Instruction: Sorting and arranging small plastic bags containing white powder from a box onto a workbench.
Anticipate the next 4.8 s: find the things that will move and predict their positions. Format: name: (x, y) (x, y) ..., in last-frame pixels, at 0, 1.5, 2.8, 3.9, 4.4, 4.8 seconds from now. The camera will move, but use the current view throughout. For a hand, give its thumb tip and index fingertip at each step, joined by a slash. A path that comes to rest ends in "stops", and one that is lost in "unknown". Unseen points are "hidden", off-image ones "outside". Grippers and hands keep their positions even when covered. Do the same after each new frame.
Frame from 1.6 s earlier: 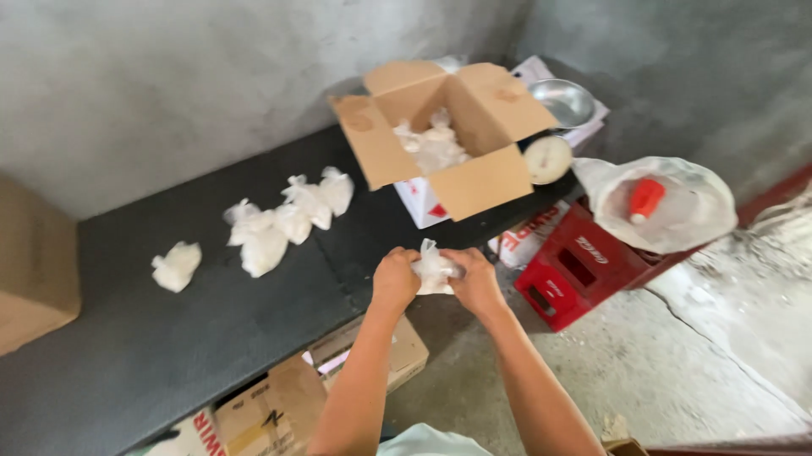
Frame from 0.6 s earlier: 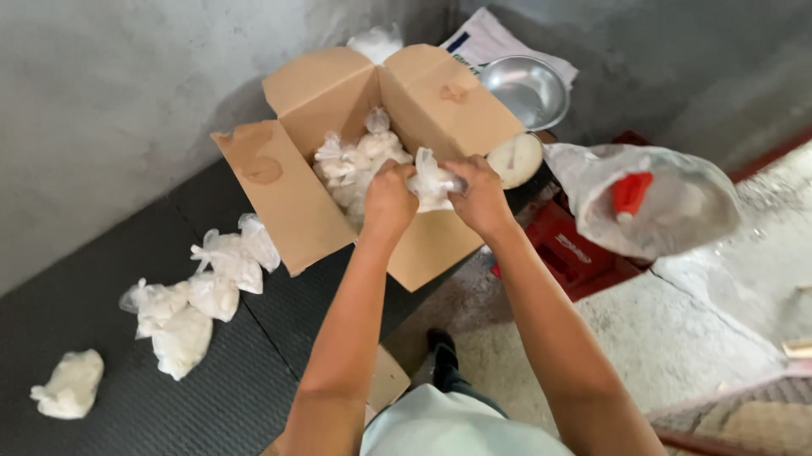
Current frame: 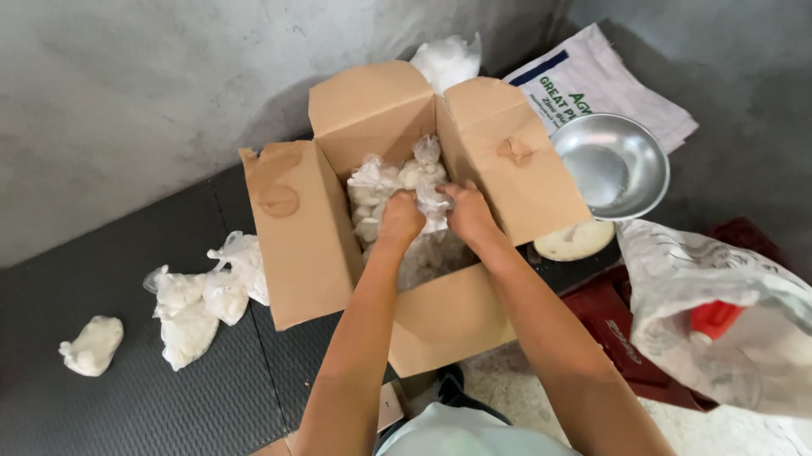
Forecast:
small plastic bag of white powder: (225, 296) (225, 296) (225, 296) (225, 341) (236, 351) (222, 368)
left hand: (414, 212)/(419, 199) (264, 347)/(244, 324) (248, 304)/(212, 286) (198, 369)/(186, 348) (218, 368)/(213, 364) (197, 392)/(188, 388)
right hand: (447, 216)/(438, 189) (267, 344)/(242, 327) (245, 302)/(224, 284) (224, 330)/(203, 296) (247, 339)/(234, 335) (240, 359)/(225, 351)

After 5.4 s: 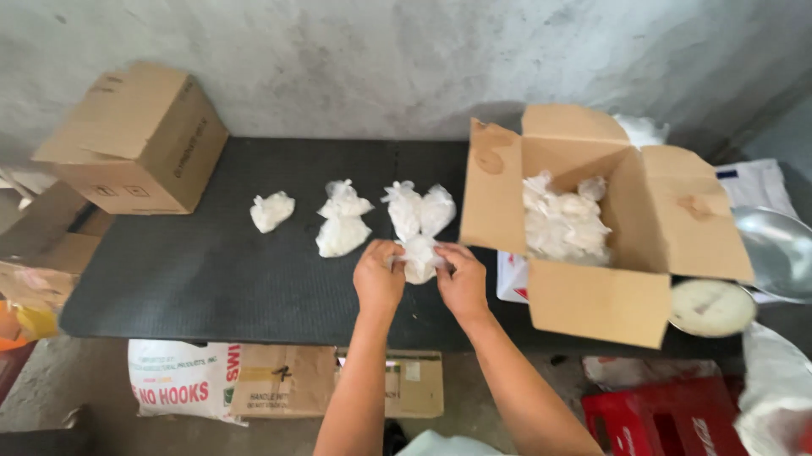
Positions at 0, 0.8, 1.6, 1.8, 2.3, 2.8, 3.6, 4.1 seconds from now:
small plastic bag of white powder: (420, 258) (598, 280) (608, 237) (602, 240) (593, 247) hidden hidden hidden
left hand: (401, 262)/(400, 254) (626, 292)/(632, 283) (611, 223)/(616, 214) (599, 223)/(601, 217) (601, 240)/(600, 221) (646, 256)/(651, 239) (568, 303)/(566, 287) (384, 284)/(379, 269)
right hand: (442, 265)/(438, 248) (663, 301)/(662, 280) (650, 240)/(647, 221) (636, 237)/(633, 219) (620, 234)/(620, 214) (655, 260)/(661, 240) (570, 300)/(572, 282) (395, 283)/(389, 266)

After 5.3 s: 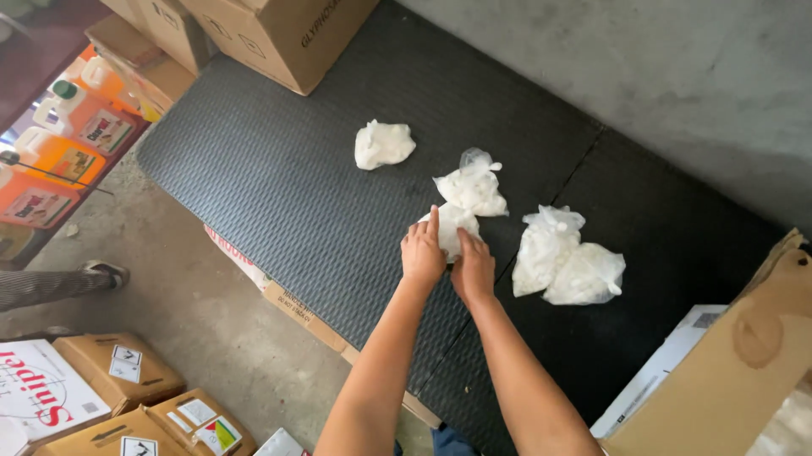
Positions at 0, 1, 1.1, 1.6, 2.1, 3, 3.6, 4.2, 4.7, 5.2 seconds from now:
small plastic bag of white powder: (450, 229) (466, 364) (474, 383) outside outside outside outside hidden hidden hidden
left hand: (442, 255)/(431, 207) (444, 387)/(449, 380) (451, 412)/(453, 404) outside outside outside outside outside outside outside
right hand: (456, 257)/(461, 230) (471, 385)/(483, 374) (478, 404)/(493, 394) outside outside outside outside outside outside outside

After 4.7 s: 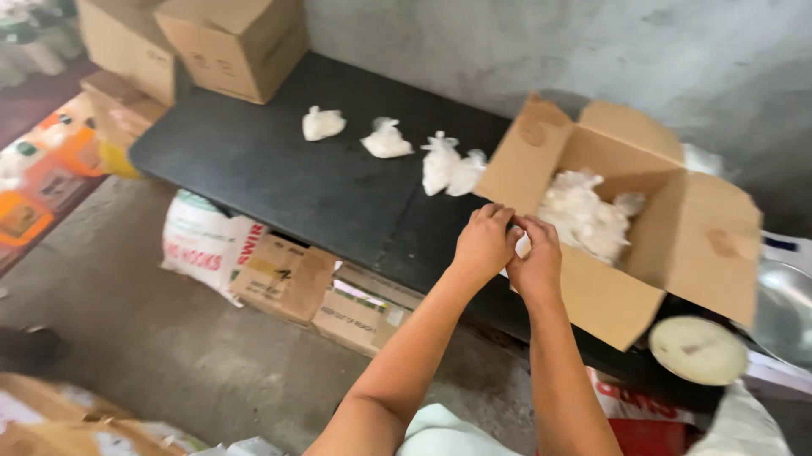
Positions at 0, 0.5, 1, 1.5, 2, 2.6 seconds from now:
left hand: (520, 235)/(513, 212) (358, 199)/(351, 180) (297, 171)/(288, 156) (300, 156)/(290, 143) (301, 131)/(295, 120) (304, 137)/(295, 127)
right hand: (513, 232)/(518, 218) (355, 199)/(355, 184) (296, 172)/(291, 160) (300, 156)/(297, 145) (299, 136)/(297, 120) (303, 138)/(297, 121)

